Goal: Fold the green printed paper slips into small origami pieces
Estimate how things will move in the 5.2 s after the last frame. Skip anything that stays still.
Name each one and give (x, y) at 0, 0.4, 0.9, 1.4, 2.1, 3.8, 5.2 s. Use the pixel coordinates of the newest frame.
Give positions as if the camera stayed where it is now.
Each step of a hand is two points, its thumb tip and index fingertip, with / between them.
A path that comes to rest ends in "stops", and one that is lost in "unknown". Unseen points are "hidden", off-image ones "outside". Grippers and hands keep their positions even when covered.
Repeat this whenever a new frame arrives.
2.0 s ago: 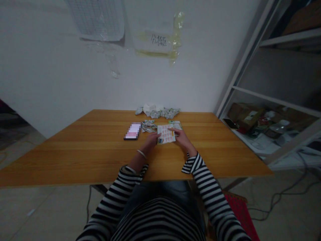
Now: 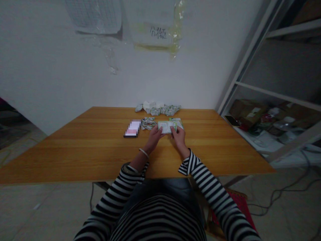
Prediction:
green and white printed paper slip: (167, 128) (168, 128) (168, 128) (167, 128) (169, 135) (167, 128) (168, 126)
left hand: (164, 128)/(164, 124) (164, 127)/(166, 124) (164, 127)/(166, 125) (164, 127)/(165, 125) (167, 131)/(167, 132) (168, 133)/(165, 137) (165, 129)/(163, 127)
right hand: (171, 126)/(172, 133) (172, 126)/(173, 132) (171, 127)/(173, 132) (173, 126)/(174, 122) (171, 130)/(169, 130) unknown

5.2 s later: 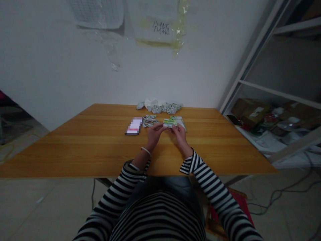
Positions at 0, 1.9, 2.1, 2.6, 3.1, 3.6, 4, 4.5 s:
green and white printed paper slip: (169, 124) (169, 126) (169, 126) (170, 130) (170, 137) (172, 135) (170, 134) (168, 133)
left hand: (166, 127)/(164, 125) (166, 126)/(168, 126) (166, 125)/(168, 126) (169, 129)/(169, 131) (171, 133)/(168, 136) (171, 132)/(166, 134) (168, 129)/(165, 128) (166, 127)/(166, 132)

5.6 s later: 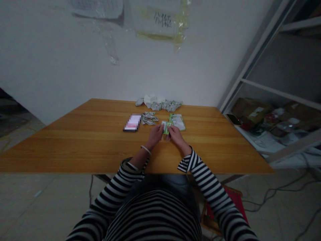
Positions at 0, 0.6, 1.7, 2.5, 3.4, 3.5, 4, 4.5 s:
green and white printed paper slip: (166, 128) (164, 129) (168, 130) (162, 135) (161, 135) (162, 128) (164, 126) (164, 125)
left hand: (165, 124)/(162, 132) (162, 122)/(160, 130) (166, 128)/(166, 131) (166, 128)/(162, 125) (165, 126)/(164, 126) (160, 120)/(164, 121) (169, 130)/(168, 125) (165, 129)/(168, 128)
right hand: (167, 125)/(168, 132) (164, 128)/(164, 135) (170, 124)/(170, 127) (164, 137)/(163, 133) (165, 135)/(164, 134) (166, 130)/(166, 130) (169, 128)/(169, 126) (171, 128)/(169, 128)

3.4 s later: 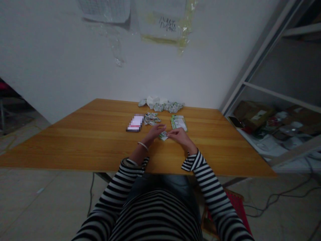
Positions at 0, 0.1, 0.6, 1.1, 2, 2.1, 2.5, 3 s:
green and white printed paper slip: (164, 135) (164, 129) (166, 127) (167, 126) (168, 127) (167, 127) (164, 126) (164, 127)
left hand: (167, 126)/(166, 127) (162, 121)/(166, 122) (171, 130)/(171, 126) (167, 130)/(170, 129) (171, 131)/(170, 130) (171, 129)/(169, 129) (168, 125)/(166, 126) (167, 125)/(166, 128)
right hand: (167, 135)/(166, 135) (168, 131)/(168, 131) (171, 129)/(172, 127) (173, 129)/(171, 129) (170, 131)/(172, 128) (170, 131)/(170, 128) (167, 132)/(168, 130) (166, 128)/(167, 125)

